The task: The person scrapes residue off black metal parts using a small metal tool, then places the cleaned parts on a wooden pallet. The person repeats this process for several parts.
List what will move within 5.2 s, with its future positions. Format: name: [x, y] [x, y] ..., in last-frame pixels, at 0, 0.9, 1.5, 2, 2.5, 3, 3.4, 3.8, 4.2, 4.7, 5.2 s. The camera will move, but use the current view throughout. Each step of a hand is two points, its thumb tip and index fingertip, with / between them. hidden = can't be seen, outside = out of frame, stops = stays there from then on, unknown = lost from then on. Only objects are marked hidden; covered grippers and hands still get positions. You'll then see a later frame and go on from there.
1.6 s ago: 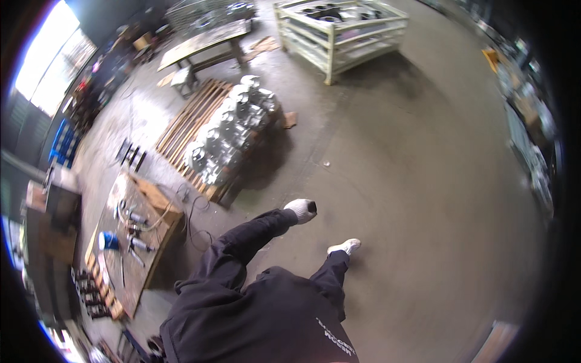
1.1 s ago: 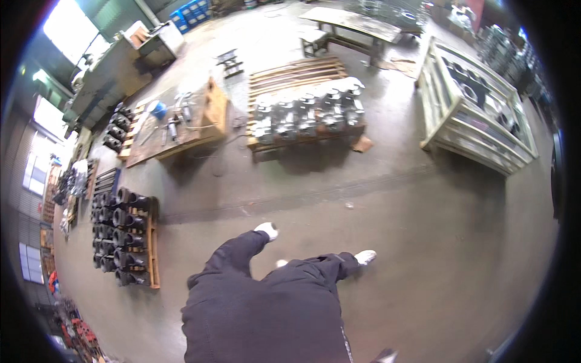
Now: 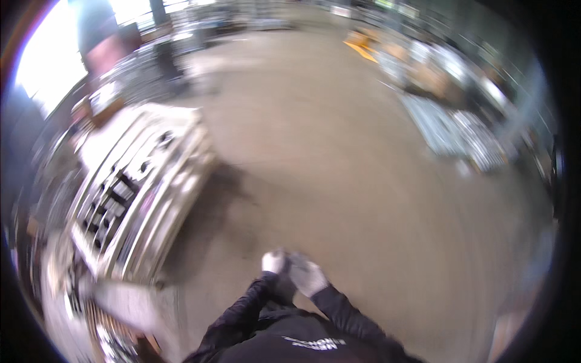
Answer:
small black earbud: hidden hidden hidden hidden hidden [362, 20] [354, 31] hidden hidden hidden hidden
left hand: [283, 246]/[285, 253] [351, 93]/[348, 95] [354, 59]/[355, 63] [317, 75]/[315, 78] [325, 47]/[325, 50] [324, 44]/[323, 47] [314, 45]/[313, 48] [313, 26]/[312, 28] [306, 29]/[305, 30] [307, 19]/[306, 20] [315, 20]/[313, 20]
right hand: [303, 256]/[291, 253] [358, 90]/[350, 89] [367, 60]/[361, 58] [378, 20]/[379, 21] [368, 14]/[368, 15] [361, 21]/[362, 20] [353, 31]/[354, 31] [345, 48]/[345, 49] [338, 46]/[338, 47] [329, 42]/[329, 44] [330, 40]/[329, 41]

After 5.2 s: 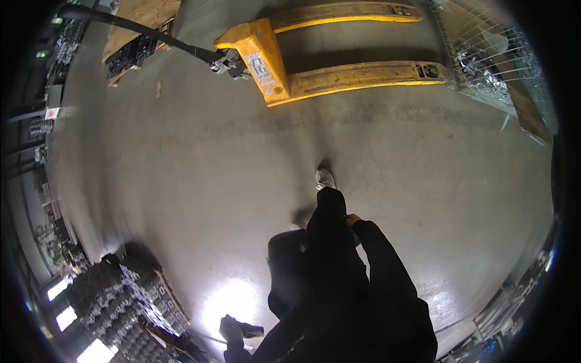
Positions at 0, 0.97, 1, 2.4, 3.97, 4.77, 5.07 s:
left hand: [227, 316]/[231, 320] [116, 152]/[126, 154] [112, 154]/[121, 156] [91, 88]/[96, 86] [93, 86]/[95, 85] [85, 84]/[85, 85] [86, 87]/[87, 87]
right hand: [342, 221]/[340, 221] [261, 180]/[264, 183] [255, 177]/[260, 180] [105, 86]/[105, 83] [106, 70]/[114, 58] [116, 65]/[125, 58] [115, 68]/[117, 62]

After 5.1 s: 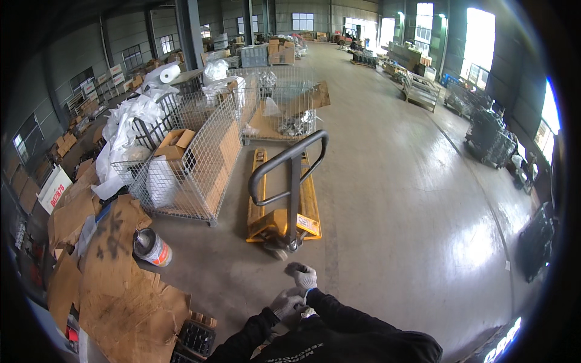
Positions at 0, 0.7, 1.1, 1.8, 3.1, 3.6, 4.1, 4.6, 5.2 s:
yellow pallet jack: [284, 218] [284, 218] [288, 218] [286, 230] [304, 338] outside outside outside outside
left hand: [302, 300]/[303, 301] [315, 252]/[318, 243] [245, 176]/[250, 191] [285, 328]/[276, 331] outside unknown
right hand: [293, 271]/[288, 267] [295, 228]/[293, 216] [300, 146]/[302, 147] [333, 318]/[340, 319] outside unknown

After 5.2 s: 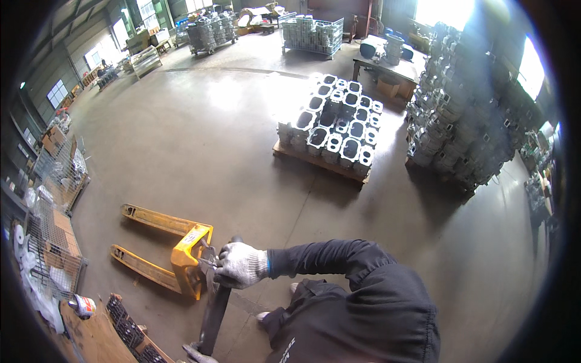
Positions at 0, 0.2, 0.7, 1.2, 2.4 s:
yellow pallet jack: [191, 252] [216, 265] [273, 313] [300, 322] outside
left hand: [193, 345]/[185, 341] outside/[200, 359] outside outside outside
right hand: [224, 282]/[228, 276] [256, 296]/[260, 290] [274, 294]/[280, 292] [361, 299]/[347, 297] [168, 293]/[165, 296]

